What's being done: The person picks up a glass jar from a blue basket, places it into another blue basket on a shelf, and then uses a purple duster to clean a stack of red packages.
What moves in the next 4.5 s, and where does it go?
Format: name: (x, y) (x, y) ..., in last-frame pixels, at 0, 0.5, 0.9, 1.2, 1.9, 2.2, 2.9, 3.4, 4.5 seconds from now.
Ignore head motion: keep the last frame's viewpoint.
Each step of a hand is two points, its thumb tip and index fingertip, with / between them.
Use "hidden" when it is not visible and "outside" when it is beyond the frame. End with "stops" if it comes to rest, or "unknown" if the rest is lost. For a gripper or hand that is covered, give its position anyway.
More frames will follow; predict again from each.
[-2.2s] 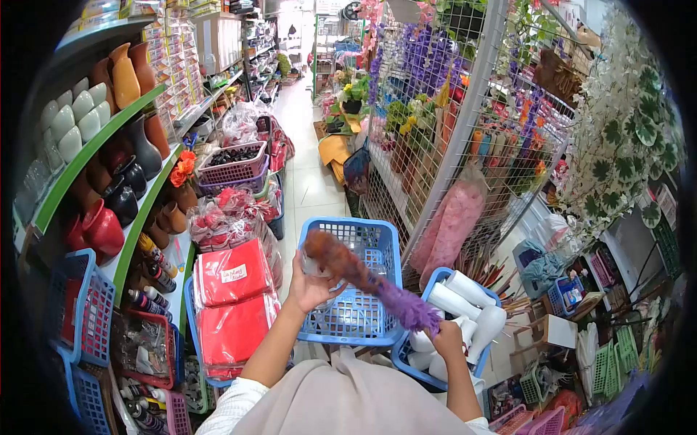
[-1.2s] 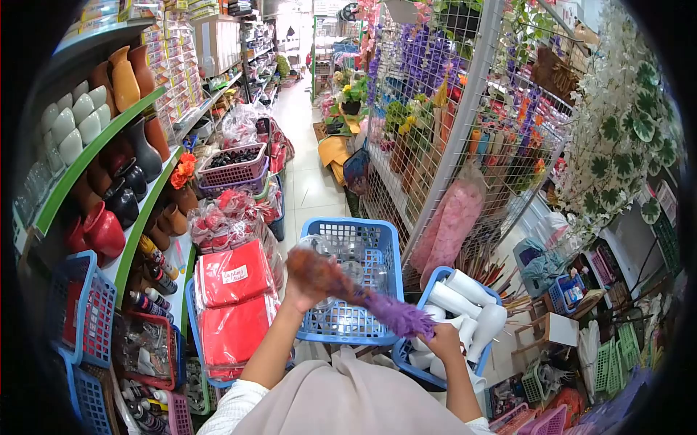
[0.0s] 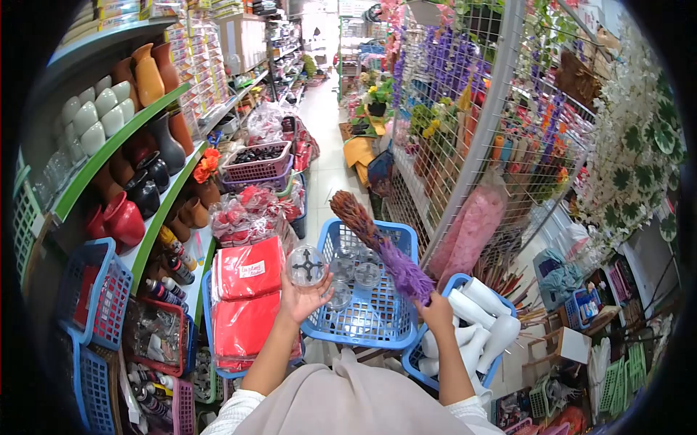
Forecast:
purple and brown feather duster: (381, 246) (354, 262) (348, 260) stops
clear glass jar: (307, 265) (260, 293) (213, 365) (176, 421) hidden hidden hidden hidden hidden
left hand: (279, 264)/(320, 264) (232, 302)/(260, 285) (215, 384)/(202, 346) outside/(160, 404) unknown
right hand: (415, 300)/(426, 297) (380, 305)/(400, 275) (243, 397)/(222, 344) outside/(176, 412) unknown

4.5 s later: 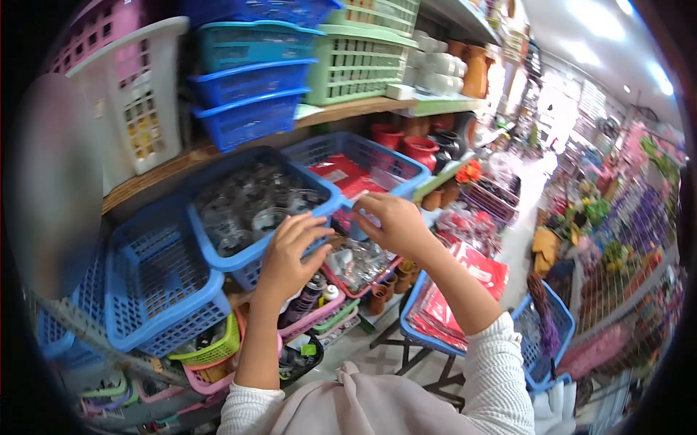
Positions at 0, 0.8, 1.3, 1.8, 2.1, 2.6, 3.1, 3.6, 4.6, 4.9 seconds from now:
purple and brown feather duster: (546, 318) (546, 318) (546, 318) (547, 315) (562, 312) (540, 345) (554, 349) (543, 359) stops
clear glass jar: (525, 329) (525, 329) (521, 323) (513, 332) (534, 322) (535, 303) (550, 302) (544, 301) (541, 306) (539, 308)
left hand: (327, 249)/(328, 233) (524, 327)/(525, 320) (513, 343)/(524, 327) (508, 346)/(519, 326) (538, 324)/(533, 318) (539, 292)/(541, 295) (555, 299)/(554, 298) (547, 296)/(543, 300) (546, 300)/(542, 304) (543, 302)/(541, 306)
right hand: (357, 218)/(360, 212) (547, 351)/(552, 350) (548, 364)/(551, 362) (548, 362)/(551, 360) (552, 366)/(558, 360) (543, 394)/(546, 390) (551, 400)/(552, 400) (547, 405)/(548, 404) stops

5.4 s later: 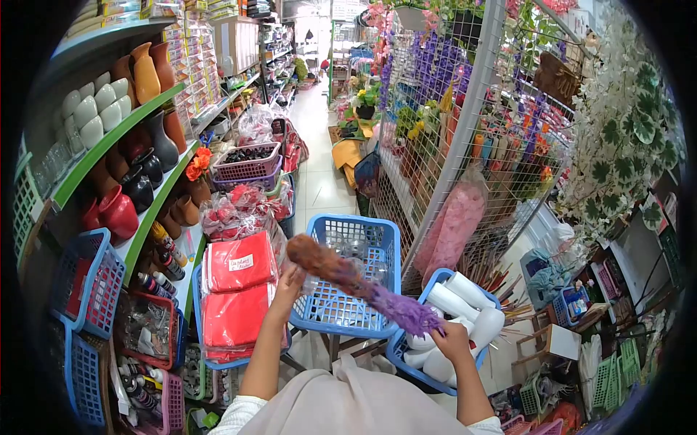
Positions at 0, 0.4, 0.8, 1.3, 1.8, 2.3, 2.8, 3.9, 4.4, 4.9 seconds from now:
purple and brown feather duster: (367, 289) (361, 295) (366, 286) (365, 283) (363, 287) (361, 290) (363, 288) (356, 283) (364, 278) (352, 298)
clear glass jar: (300, 272) (303, 273) (307, 275) (310, 277) (297, 267) (288, 259) (289, 254) (292, 255) stops
left hand: (299, 271)/(301, 262) (309, 282)/(304, 268) (314, 281)/(309, 265) (305, 277)/(307, 263) (285, 268)/(296, 247) (269, 265)/(287, 243) (275, 253)/(285, 243) (270, 254)/(308, 251) stops

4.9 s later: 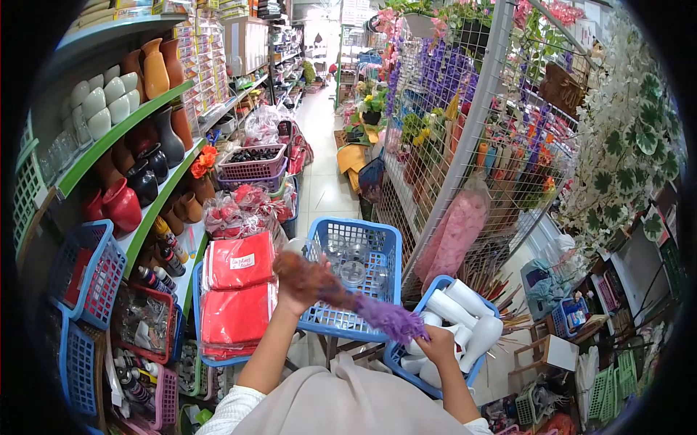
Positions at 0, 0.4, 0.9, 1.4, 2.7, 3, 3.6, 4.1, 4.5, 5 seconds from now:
purple and brown feather duster: (352, 300) (364, 291) (350, 299) (341, 248) (256, 310) stops
clear glass jar: (298, 257) (294, 256) (290, 253) (263, 273) (110, 384) hidden hidden hidden hidden hidden
left hand: (274, 257)/(313, 254) (269, 256)/(307, 251) (264, 259)/(304, 246) (236, 275)/(276, 264) (106, 395)/(105, 370) unknown
right hand: (414, 334)/(419, 331) (415, 334)/(421, 332) (407, 336)/(410, 330) (385, 298)/(392, 298) (126, 404)/(108, 377) unknown

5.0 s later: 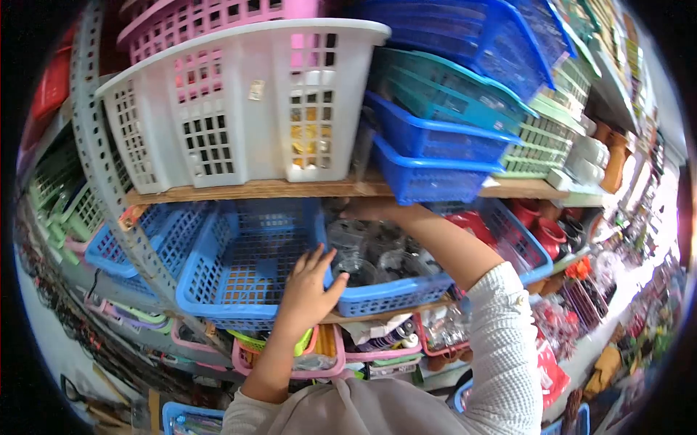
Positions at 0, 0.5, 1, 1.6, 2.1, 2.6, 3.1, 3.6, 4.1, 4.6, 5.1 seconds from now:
purple and brown feather duster: (570, 415) (570, 415) (570, 415) outside hidden hidden hidden hidden hidden outside hidden
clear glass jar: hidden hidden hidden hidden outside outside outside (584, 432) outside outside outside
left hand: (345, 278)/(331, 252) (427, 314)/(436, 301) (541, 416)/(550, 411) outside outside outside (587, 431)/outside (590, 420)/(593, 428) (594, 422)/(595, 431) (588, 423)/(592, 434) unknown
right hand: (339, 218)/(343, 191) (459, 333)/(465, 322) outside outside unknown

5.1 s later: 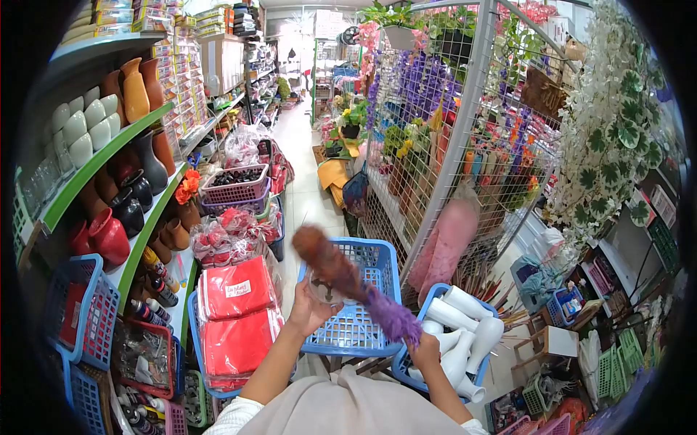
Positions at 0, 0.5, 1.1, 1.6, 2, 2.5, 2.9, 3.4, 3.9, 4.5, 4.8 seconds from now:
purple and brown feather duster: (362, 290) (386, 272) (358, 308) (356, 308) (368, 293) (363, 294) (361, 299) (360, 300) (354, 305) (357, 298) (362, 304)
clear glass jar: (326, 285) (337, 283) (322, 302) (322, 304) (329, 306) (327, 296) (324, 291) (316, 283) (300, 280) (311, 280) (301, 273)
left hand: (302, 275)/(328, 264) (322, 283)/(331, 266) (335, 316)/(328, 286) (337, 319)/(329, 289) (339, 322)/(331, 290) (328, 317)/(324, 281) (317, 303)/(319, 276) (317, 298)/(313, 273) (289, 278)/(295, 267) (287, 274)/(321, 269) (279, 267)/(314, 262)
right hand: (403, 339)/(407, 332) (415, 331)/(418, 327) (415, 337)/(423, 333) (416, 338)/(423, 333) (417, 336)/(425, 334) (404, 341)/(408, 341) (401, 343)/(407, 344) (397, 347)/(400, 349) (390, 354)/(394, 354) (398, 350)/(403, 343) (411, 346)/(417, 342)

